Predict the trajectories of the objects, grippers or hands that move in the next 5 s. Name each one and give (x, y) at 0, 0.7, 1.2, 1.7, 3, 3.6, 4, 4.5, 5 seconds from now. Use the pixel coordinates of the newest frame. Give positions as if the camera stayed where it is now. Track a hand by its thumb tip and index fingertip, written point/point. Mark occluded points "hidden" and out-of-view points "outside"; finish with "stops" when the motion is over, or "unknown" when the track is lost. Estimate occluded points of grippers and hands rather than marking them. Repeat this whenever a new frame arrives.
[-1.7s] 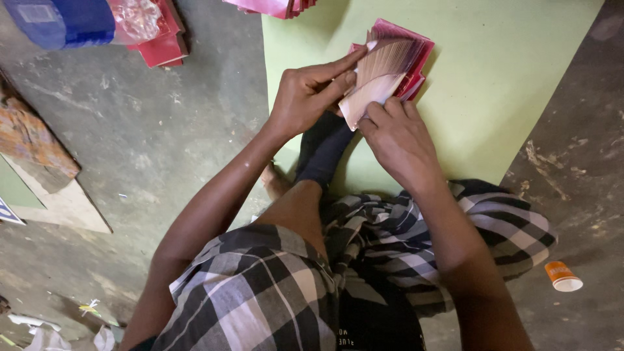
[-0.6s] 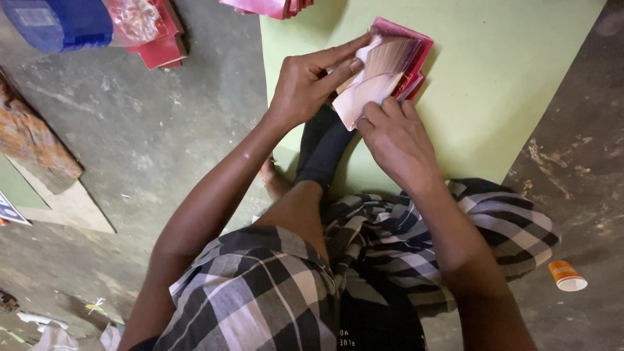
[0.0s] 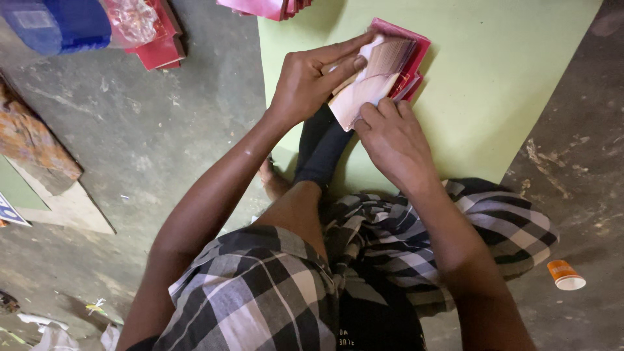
stack of red printed box blanks: (374, 74) (370, 81) (366, 84) (361, 86) (349, 93) (354, 94) (357, 94) (373, 92) (362, 91)
left hand: (363, 62)/(371, 31) (365, 67)/(373, 38) (366, 69)/(374, 41) (367, 66)/(373, 38) (360, 67)/(362, 39) (363, 70)/(364, 44) (365, 72)/(367, 45) (372, 83)/(374, 51) (369, 99)/(379, 73)
right hand: (365, 134)/(364, 130) (362, 139)/(361, 135) (359, 141)/(358, 135) (356, 142)/(354, 137) (359, 139)/(373, 148) (370, 136)/(376, 146) (367, 138)/(371, 137) (373, 144)/(370, 138) (376, 146)/(382, 142)

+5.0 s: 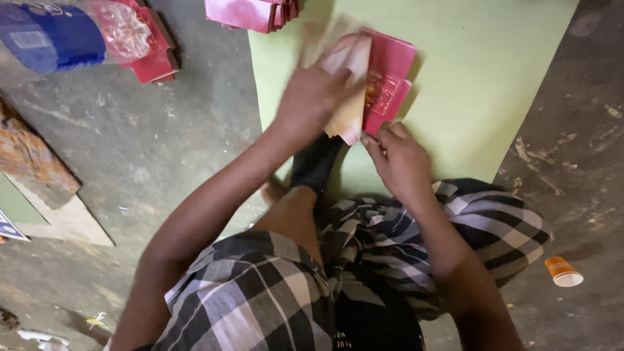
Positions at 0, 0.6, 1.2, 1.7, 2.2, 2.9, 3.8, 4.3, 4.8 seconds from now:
stack of red printed box blanks: (351, 86) (370, 76) (370, 77) (370, 75) (369, 77) (363, 86) (359, 92) (355, 95) (352, 98)
left hand: (358, 94)/(367, 68) (371, 91)/(351, 15) (353, 90)/(344, 33) (350, 82)/(339, 23) (354, 73)/(358, 42) (356, 75)/(365, 49) (359, 79)/(364, 53) stops
right hand: (367, 141)/(374, 138) (368, 141)/(364, 132) (368, 136)/(363, 129) (368, 136)/(364, 130) (366, 137)/(363, 130) (362, 142)/(359, 136) (356, 147)/(354, 142) (354, 149)/(352, 145) (351, 150)/(349, 146)

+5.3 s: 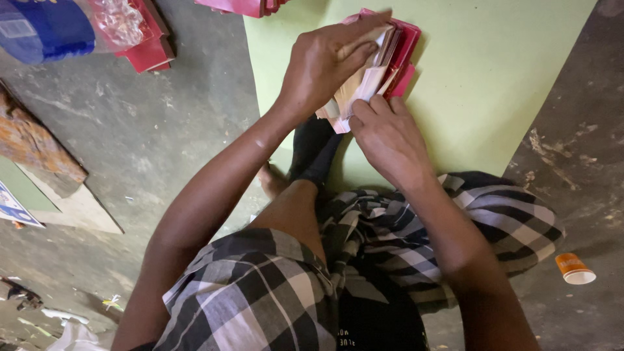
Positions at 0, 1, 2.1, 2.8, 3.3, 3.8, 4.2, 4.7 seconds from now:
stack of red printed box blanks: (364, 71) (396, 80) (366, 122) (363, 84) outside (304, 3) (286, 17) (286, 17)
stack of red printed box blanks: hidden (392, 73) (392, 73) (392, 73) (392, 73) (392, 73) (417, 76) (411, 79)
left hand: (376, 47)/(380, 14) (373, 89)/(368, 38) (329, 134)/(362, 99) (331, 75)/(334, 68) unknown
right hand: (362, 132)/(360, 127) (413, 99)/(419, 77) (387, 154)/(394, 115) (419, 79)/(417, 65) outside outside (423, 119)/(440, 79) (423, 115)/(439, 75)

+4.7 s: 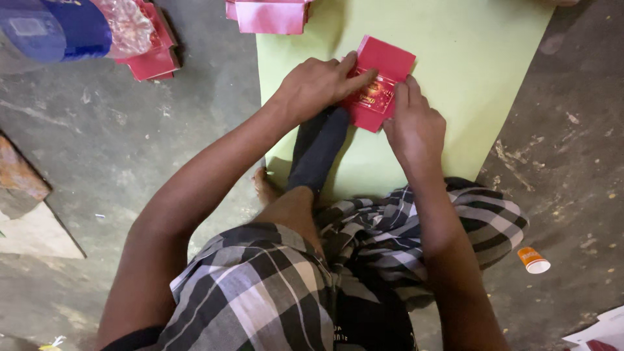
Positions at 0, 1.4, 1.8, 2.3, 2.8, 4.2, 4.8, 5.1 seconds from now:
stack of red printed box blanks: (378, 86) (377, 88) (365, 85) (371, 80) (376, 74) stops
left hand: (339, 84)/(372, 67) (360, 103)/(362, 84) (355, 97)/(336, 98) (353, 114)/(366, 94) (346, 81)/(341, 37) (337, 84)/(323, 37) (341, 76)/(345, 51) (344, 74)/(350, 49)
right hand: (387, 123)/(401, 87) (370, 146)/(370, 136) (381, 118)/(361, 136) (362, 125)/(364, 137) (355, 135)/(355, 128) (356, 128)/(354, 123) stops

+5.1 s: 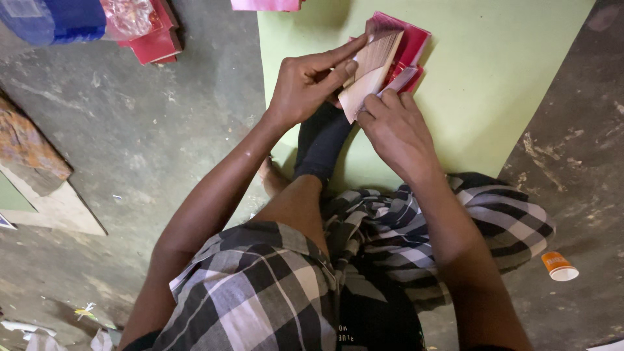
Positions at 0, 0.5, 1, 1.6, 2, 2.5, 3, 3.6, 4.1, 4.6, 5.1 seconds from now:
left hand: (353, 65)/(361, 36) (356, 60)/(361, 28) (359, 56)/(366, 25) (366, 54)/(372, 21) (366, 55)/(374, 25) (372, 56)/(377, 22) (361, 99)/(378, 86) (374, 62)/outside (360, 74)/(351, 13) (361, 66)/(368, 33) (364, 59)/(372, 25)
right hand: (366, 124)/(364, 119) (366, 125)/(363, 121) (365, 125)/(363, 121) (363, 127)/(361, 122) (363, 128)/(362, 126) (361, 127)/(359, 124) (380, 121)/(382, 135) (374, 128)/(371, 122) stops

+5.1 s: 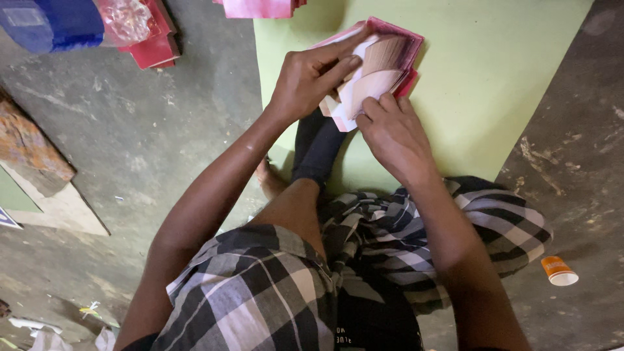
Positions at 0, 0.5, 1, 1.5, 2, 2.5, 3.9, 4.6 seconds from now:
stack of red printed box blanks: (373, 71) (372, 72) (372, 73) (370, 73) (369, 74) (368, 75) (371, 80) (403, 84)
left hand: (358, 63)/(367, 30) (364, 60)/(372, 30) (365, 55)/(374, 26) (368, 58)/(375, 29) (371, 52)/(377, 19) (372, 55)/(380, 26) (375, 54)/(378, 28) (366, 87)/(363, 48)
right hand: (367, 129)/(365, 125) (364, 131)/(363, 126) (362, 132)/(361, 127) (360, 131)/(359, 127) (359, 131)/(357, 127) (358, 132)/(356, 130) (357, 139)/(361, 134) (422, 101)/(427, 83)

